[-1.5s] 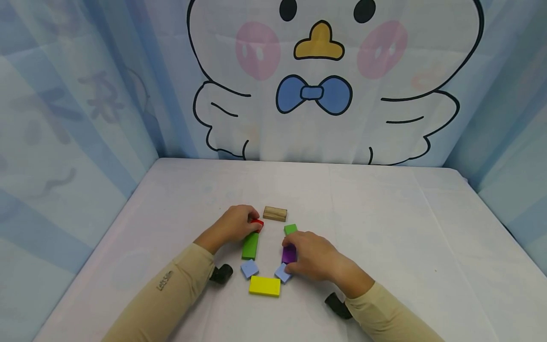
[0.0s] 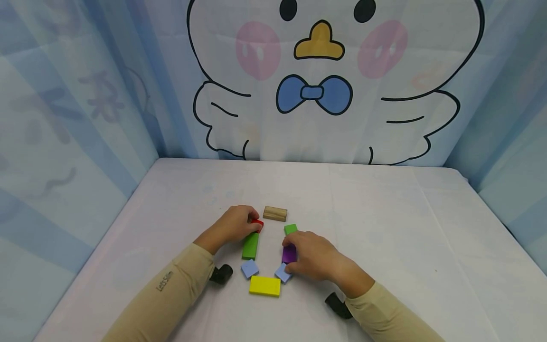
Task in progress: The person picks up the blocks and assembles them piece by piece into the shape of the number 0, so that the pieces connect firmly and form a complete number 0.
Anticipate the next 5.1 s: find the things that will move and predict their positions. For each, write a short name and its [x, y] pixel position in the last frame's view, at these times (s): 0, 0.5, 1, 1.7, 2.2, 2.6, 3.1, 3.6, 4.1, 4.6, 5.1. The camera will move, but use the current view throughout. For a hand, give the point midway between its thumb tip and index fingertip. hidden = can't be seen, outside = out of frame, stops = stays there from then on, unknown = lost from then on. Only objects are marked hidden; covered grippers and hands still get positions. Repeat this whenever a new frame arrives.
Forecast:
left hand: [262, 222] [262, 223] [264, 215] [269, 210] [275, 211] [275, 211] [275, 213] [275, 213] stops

